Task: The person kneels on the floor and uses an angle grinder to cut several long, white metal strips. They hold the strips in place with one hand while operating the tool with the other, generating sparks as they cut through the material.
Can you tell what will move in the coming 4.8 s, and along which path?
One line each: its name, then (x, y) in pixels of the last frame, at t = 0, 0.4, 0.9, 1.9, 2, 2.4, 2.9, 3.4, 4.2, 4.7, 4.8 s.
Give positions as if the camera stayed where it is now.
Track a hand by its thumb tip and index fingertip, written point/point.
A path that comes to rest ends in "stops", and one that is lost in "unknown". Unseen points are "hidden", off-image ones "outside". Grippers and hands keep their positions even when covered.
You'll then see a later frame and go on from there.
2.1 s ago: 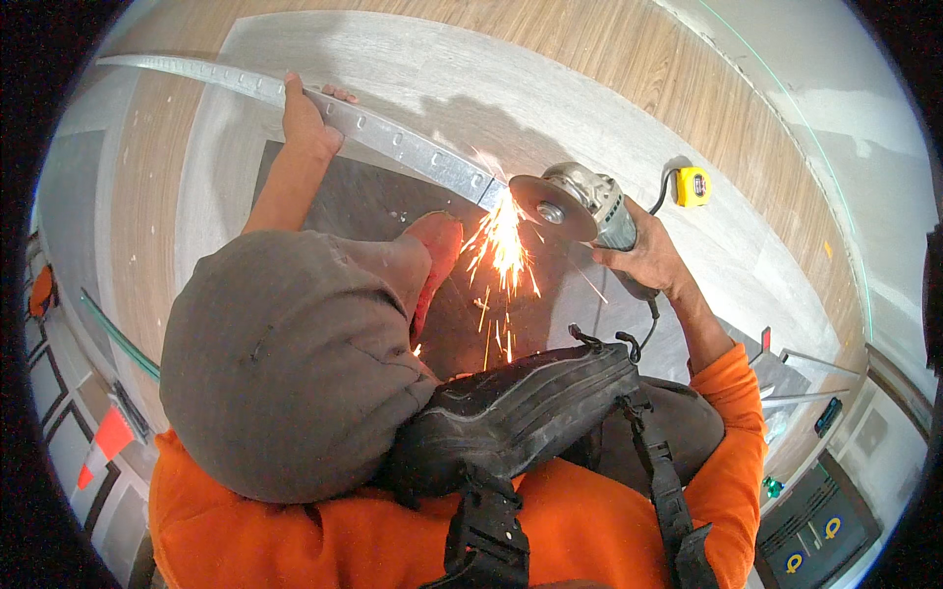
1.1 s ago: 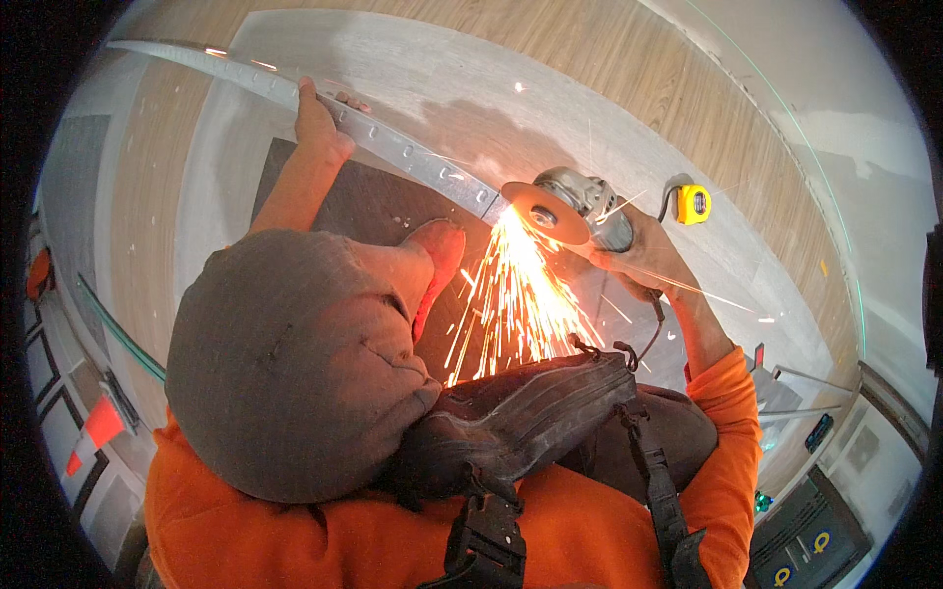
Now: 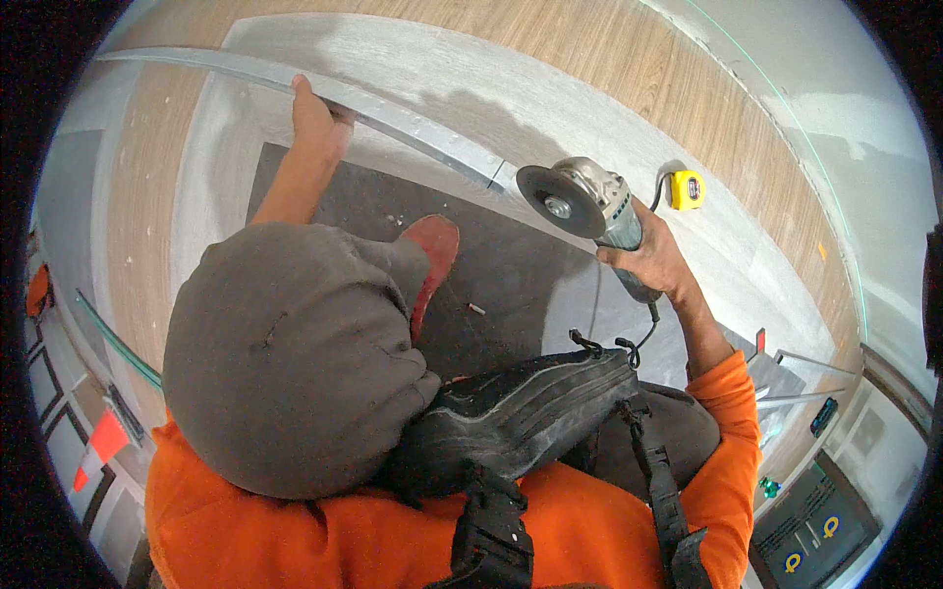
angle grinder: (600, 208) (597, 209) (595, 212) (589, 212) (592, 210) (594, 210) (592, 211) (589, 204) (618, 198) (601, 212) (600, 212)
left hand: (300, 80)/(327, 70) (324, 71)/(327, 81) (327, 71)/(330, 81) (321, 72)/(327, 80) (321, 73)/(326, 80) (325, 72)/(328, 76) (321, 72)/(327, 78) (327, 78)/(329, 80) (332, 72)/(333, 80) stops

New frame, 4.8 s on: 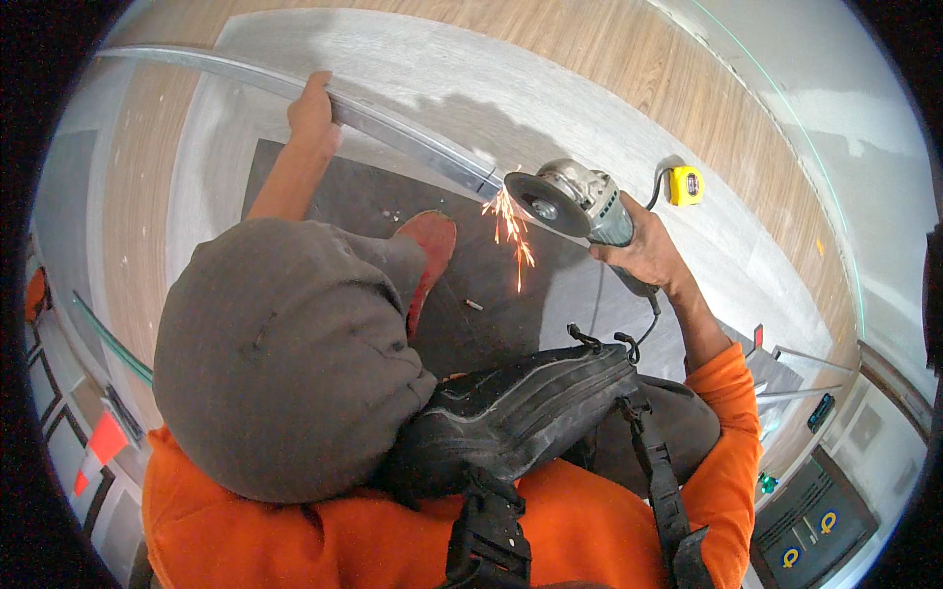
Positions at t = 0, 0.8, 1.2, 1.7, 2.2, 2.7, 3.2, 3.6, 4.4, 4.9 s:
angle grinder: (591, 208) (586, 204) (584, 199) (582, 198) (610, 201) (598, 208) (592, 204) stops
long white metal strip: (337, 107) (339, 110) (345, 113) (347, 114) (346, 90) (353, 95) stops
left hand: (327, 70)/(330, 85) (325, 74)/(328, 81) (334, 77)/(337, 88) (338, 78)/(339, 87) (340, 67)/(333, 72) (345, 68)/(317, 79) (343, 71)/(315, 81) (345, 76)/(308, 85) (349, 76)/(315, 85) (347, 79)/(306, 89)

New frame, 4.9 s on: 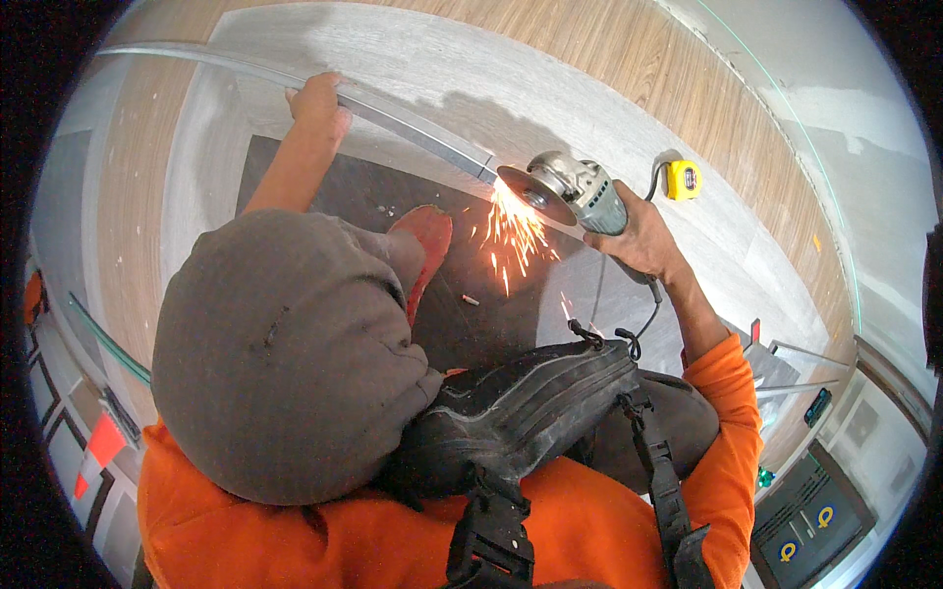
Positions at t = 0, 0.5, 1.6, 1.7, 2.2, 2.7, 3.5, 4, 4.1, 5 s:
angle grinder: (581, 196) (578, 191) (591, 189) (633, 195) (690, 312) (661, 381) (641, 355) (642, 354) (642, 354) (648, 350)
long white metal strip: (343, 97) (347, 101) (353, 96) (374, 97) (471, 121) (520, 169) (576, 246) stops
left hand: (339, 75)/(300, 85) (337, 76)/(316, 77) (348, 74)/(333, 79) (370, 81)/(356, 81) (461, 151)/(471, 115) (500, 177)/(530, 156) (560, 254)/(593, 240) (561, 255)/(590, 238) stops
right hand: (589, 241)/(599, 193) (590, 238)/(597, 190) (602, 236)/(609, 188) (626, 237)/(635, 194) (673, 328)/(681, 316) (646, 385)/(651, 380) (624, 365)/(637, 365) (625, 364)/(636, 363) (624, 364)/(636, 364) (631, 361)/(640, 355)

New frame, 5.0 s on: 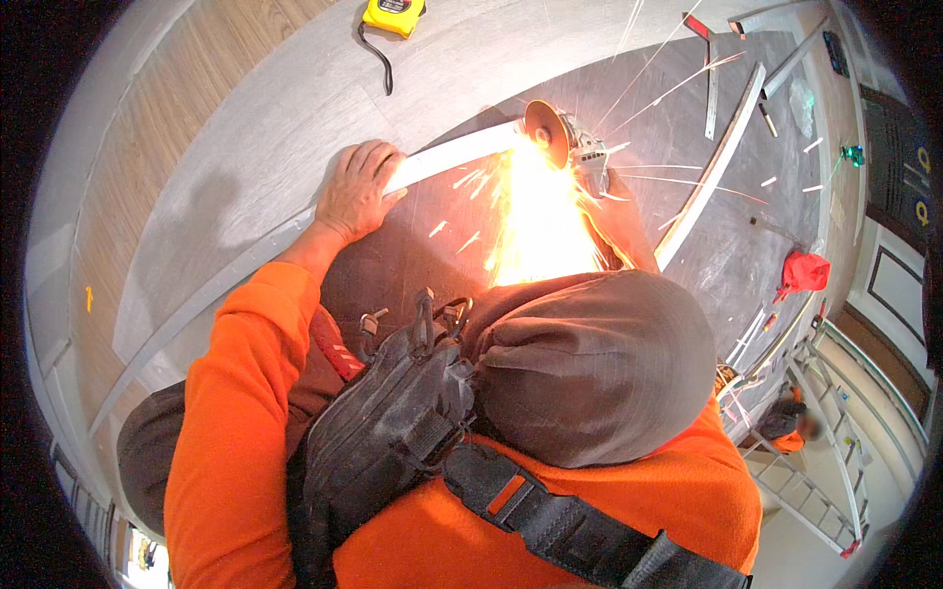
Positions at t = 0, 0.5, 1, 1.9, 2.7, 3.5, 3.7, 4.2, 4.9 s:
angle grinder: (584, 161) (581, 158) (582, 153) (596, 159) (622, 184) (606, 169) (608, 173) (598, 183) (613, 181)
long white metal strip: (398, 174) (397, 174) (397, 173) (397, 173) (356, 137) (343, 151) (346, 158) (353, 162) (382, 149)
left hand: (401, 193)/(401, 154) (402, 191)/(400, 154) (402, 191)/(401, 154) (399, 192)/(398, 154) (352, 153)/(347, 122) (339, 170)/(341, 133) (341, 178)/(341, 137) (353, 186)/(344, 177) (369, 181)/(371, 146)
right hand: (573, 192)/(587, 171) (571, 192)/(585, 169) (570, 186)/(582, 164) (582, 185)/(596, 168) (611, 202)/(614, 194) (597, 186)/(595, 178) (598, 190)/(596, 185) (586, 201)/(586, 191) (600, 197)/(604, 187)

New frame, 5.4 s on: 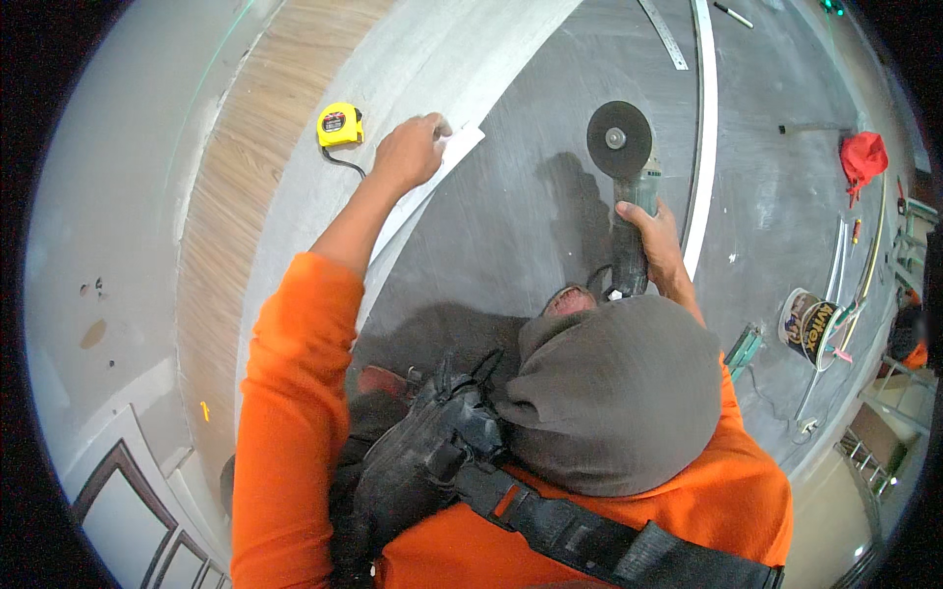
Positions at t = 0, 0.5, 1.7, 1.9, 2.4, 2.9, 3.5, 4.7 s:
angle grinder: (632, 187) (643, 190) (655, 192) (652, 188) (645, 189) (644, 191) (625, 185) (574, 177)
long white metal strip: (390, 227) (403, 217) (375, 182) (375, 189) (404, 238) (385, 233) (364, 266) (404, 270)
small white metal offcut: (474, 133) (485, 105) (373, 134) stops
left hand: (438, 152)/(444, 135) (459, 125)/(479, 119) (389, 184)/(359, 168) (381, 206)/(358, 184) (408, 244)/(386, 219) (403, 239)/(379, 223) (374, 277)/(357, 255) (418, 272)/(399, 257)
right hand: (621, 207)/(627, 195) (631, 207)/(637, 197) (645, 204)/(643, 204) (642, 204)/(642, 197) (634, 209)/(637, 195) (635, 209)/(639, 199) (618, 204)/(623, 194) (567, 210)/(574, 181)

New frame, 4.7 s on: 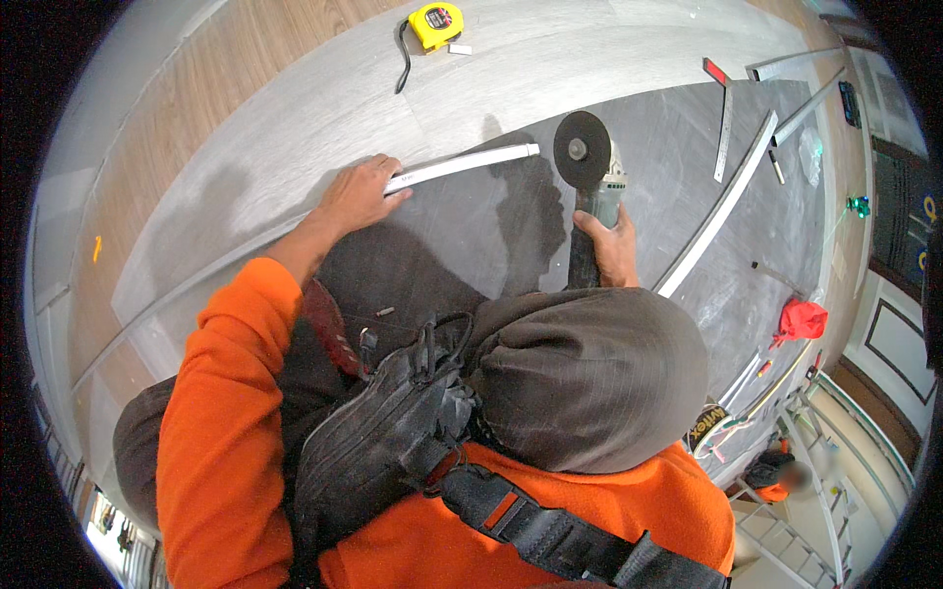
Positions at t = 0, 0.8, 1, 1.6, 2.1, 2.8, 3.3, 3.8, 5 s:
angle grinder: (597, 193) (606, 202) (604, 200) (593, 195) (581, 189) (575, 184) (571, 185) stops
long white metal strip: (393, 184) (377, 152) (379, 154) (391, 159) stops
left hand: (406, 193)/(395, 169) (387, 173)/(379, 133) (389, 179)/(385, 134) (391, 173)/(390, 151) stops
right hand: (578, 214)/(592, 196) (590, 220)/(599, 207) (588, 219)/(598, 204) (577, 214)/(592, 198) (566, 210)/(582, 194) (559, 207)/(578, 192) (553, 207)/(573, 190) (554, 207)/(574, 188) (553, 204)/(574, 182)

